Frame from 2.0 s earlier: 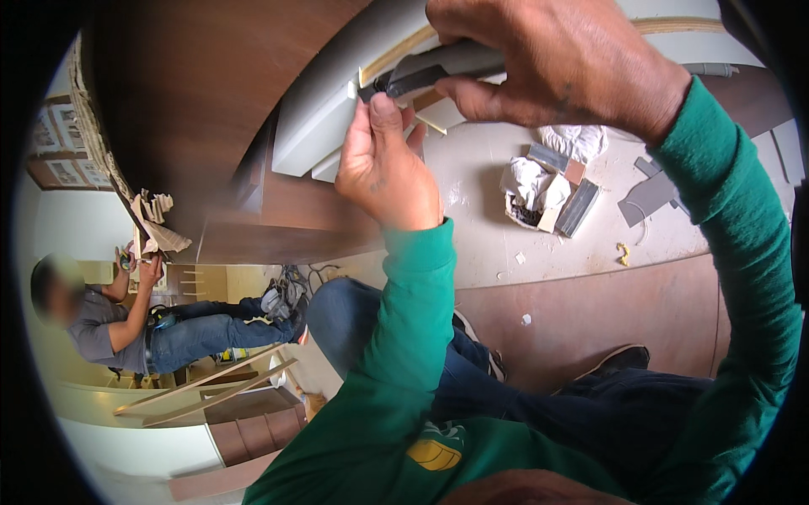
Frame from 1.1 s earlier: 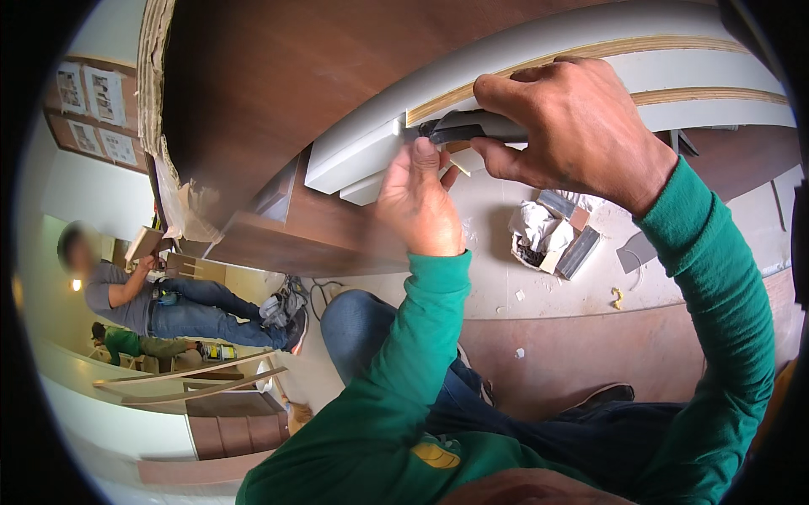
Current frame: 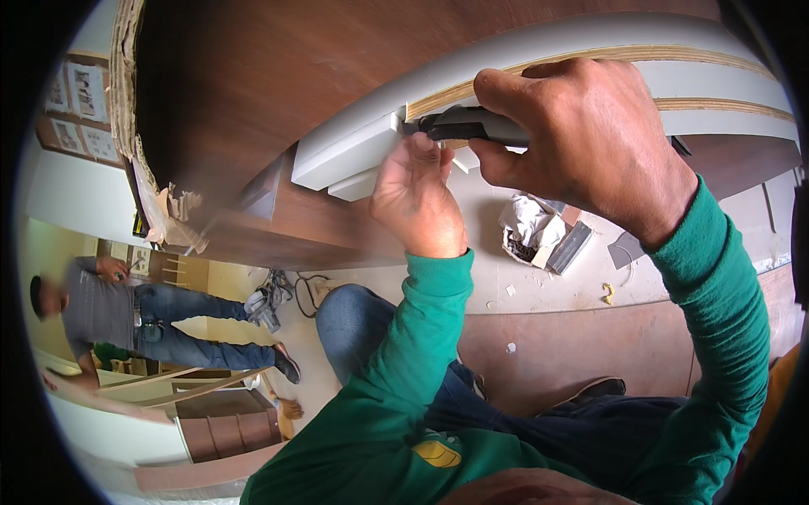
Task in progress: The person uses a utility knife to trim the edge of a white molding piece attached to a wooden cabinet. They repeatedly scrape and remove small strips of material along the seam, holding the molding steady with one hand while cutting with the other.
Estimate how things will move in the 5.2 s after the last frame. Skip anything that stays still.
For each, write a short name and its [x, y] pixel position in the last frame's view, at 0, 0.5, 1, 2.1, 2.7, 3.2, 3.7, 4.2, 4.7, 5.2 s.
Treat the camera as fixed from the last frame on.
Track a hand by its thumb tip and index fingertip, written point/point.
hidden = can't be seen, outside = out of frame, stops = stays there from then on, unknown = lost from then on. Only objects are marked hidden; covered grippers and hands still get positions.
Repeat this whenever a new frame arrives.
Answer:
gray and black utility knife: [483, 124] [478, 123] [475, 124] [476, 112] [513, 137] [576, 107] [574, 111] [560, 121] [534, 124] [532, 119]
left hand: [425, 135]/[422, 133] [425, 131]/[422, 135] [422, 133]/[420, 133] [428, 125]/[420, 126] [429, 132]/[419, 128] [404, 94]/[395, 103] [400, 90]/[385, 97] [374, 80]/[373, 94] [441, 213]/[439, 212] [411, 191]/[408, 178]
right hand: [496, 144]/[506, 106] [491, 145]/[503, 108] [486, 147]/[492, 104] [482, 129]/[504, 94] [530, 151]/[558, 119] [580, 128]/[610, 111] [573, 131]/[603, 107] [561, 140]/[592, 118] [537, 146]/[559, 112] [540, 145]/[560, 109]

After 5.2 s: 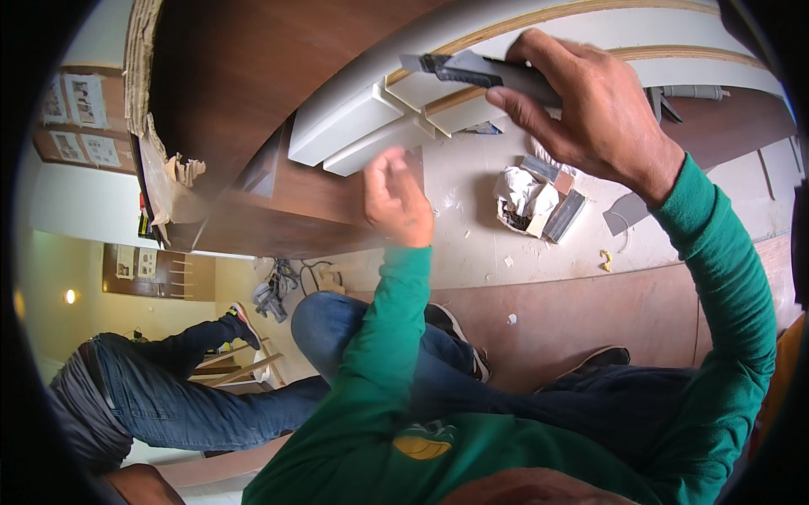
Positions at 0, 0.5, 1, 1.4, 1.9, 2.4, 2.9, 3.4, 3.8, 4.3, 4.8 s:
gray and black utility knife: [498, 74] [510, 79] [474, 93] [462, 84] [457, 79] [457, 77] [452, 75] [452, 77] [453, 76] [456, 87] [477, 115]
left hand: [399, 161]/[396, 149] [404, 104]/[396, 91] [414, 103]/[411, 95] [409, 100]/[408, 96] [405, 97]/[406, 94] [407, 97]/[402, 93] [404, 94]/[406, 93] [405, 93]/[406, 94] [404, 91]/[404, 94] [403, 107]/[401, 100] [378, 123]/[391, 127]
right hand: [508, 97]/[524, 64] [515, 102]/[525, 66] [486, 113]/[485, 75] [470, 101]/[485, 75] [477, 89]/[470, 63] [472, 89]/[458, 64] [466, 81]/[472, 60] [464, 85]/[478, 63] [463, 82]/[480, 62] [471, 100]/[483, 78] [487, 119]/[499, 96]

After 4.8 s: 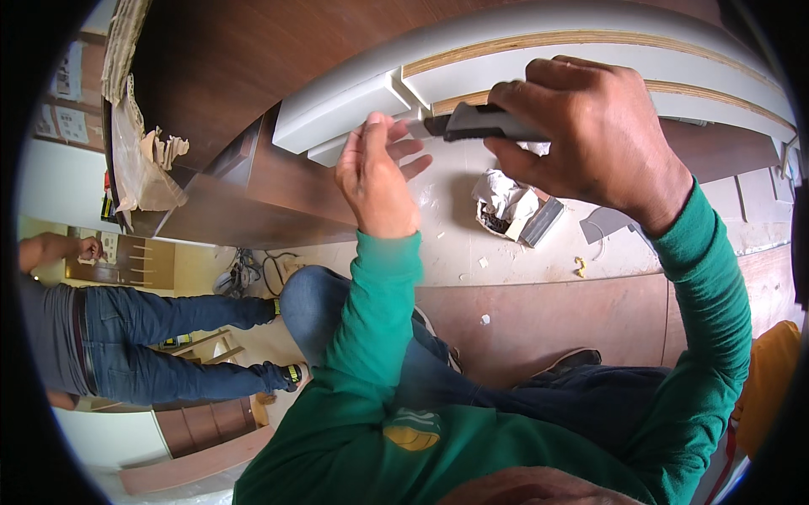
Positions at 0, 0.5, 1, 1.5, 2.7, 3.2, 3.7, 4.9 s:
gray and black utility knife: [498, 122] [480, 88] [478, 88] [480, 85] [478, 82] [477, 80] [479, 64] [483, 87]
left hand: [381, 116]/[392, 121] [417, 103]/[407, 99] [417, 93]/[417, 96] [416, 90]/[419, 96] [418, 87]/[423, 100] [420, 87]/[422, 99] [425, 79]/[419, 90] [427, 97]/[431, 105]
right hand: [509, 128]/[523, 107] [489, 104]/[512, 84] [487, 106]/[508, 85] [486, 99]/[508, 84] [480, 95]/[506, 74] [482, 90]/[505, 72] [493, 77]/[509, 62] [492, 102]/[516, 88]

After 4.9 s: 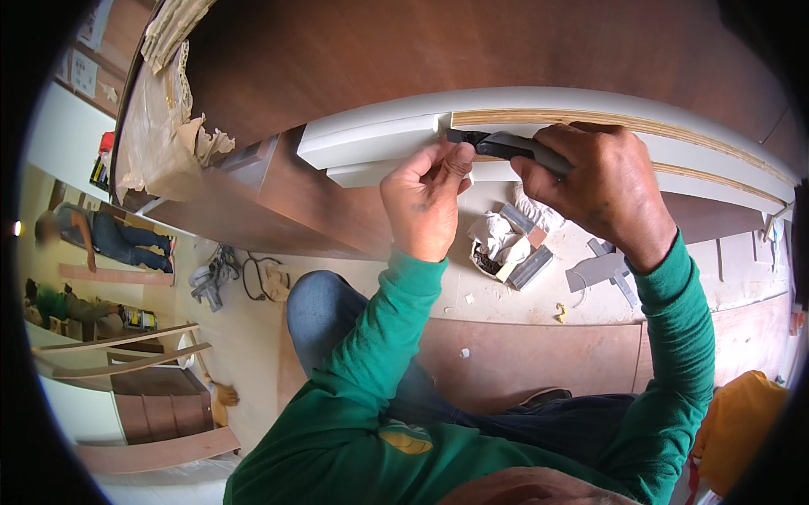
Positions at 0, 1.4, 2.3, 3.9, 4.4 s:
gray and black utility knife: [521, 148] [520, 139] [520, 138] [516, 132] [513, 122]
left hand: [466, 145]/[463, 150] [467, 139]/[460, 146] [465, 135]/[460, 142] [442, 120]/[431, 117] [436, 99]/[415, 106]
right hand: [527, 164]/[549, 154] [526, 154]/[548, 138] [523, 152]/[548, 139] [521, 146]/[542, 139] [524, 142]/[543, 134]

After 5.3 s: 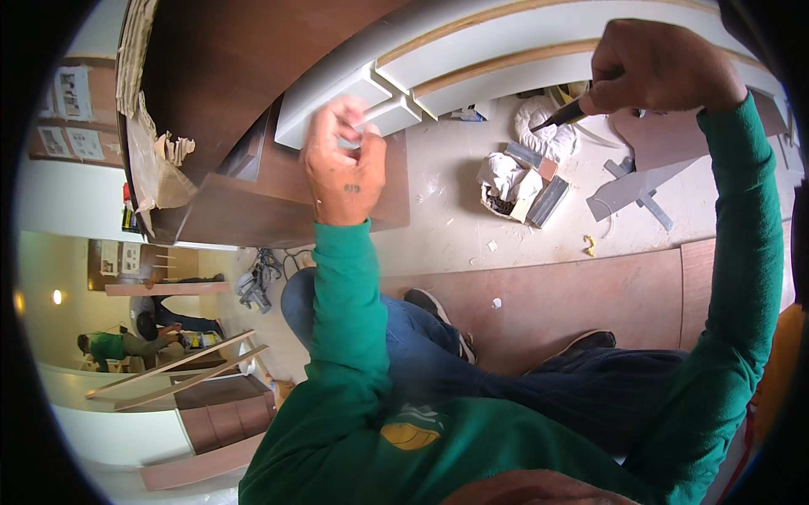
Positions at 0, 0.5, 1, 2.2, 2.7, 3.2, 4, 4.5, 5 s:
gray and black utility knife: [571, 111] [571, 106] [551, 99] [463, 69] [465, 49] stops
left hand: [375, 126]/[372, 104] [360, 99]/[366, 68] [361, 95]/[356, 71] [411, 86]/[425, 92] [410, 73]/[417, 83] stops
right hand: [599, 99]/[624, 87] [596, 90]/[619, 76] [572, 92]/[595, 74] [472, 86]/[490, 65] [463, 68]/[479, 34] [459, 69]/[481, 33] [461, 64]/[476, 31] [462, 56]/[476, 30] [467, 57]/[477, 29]

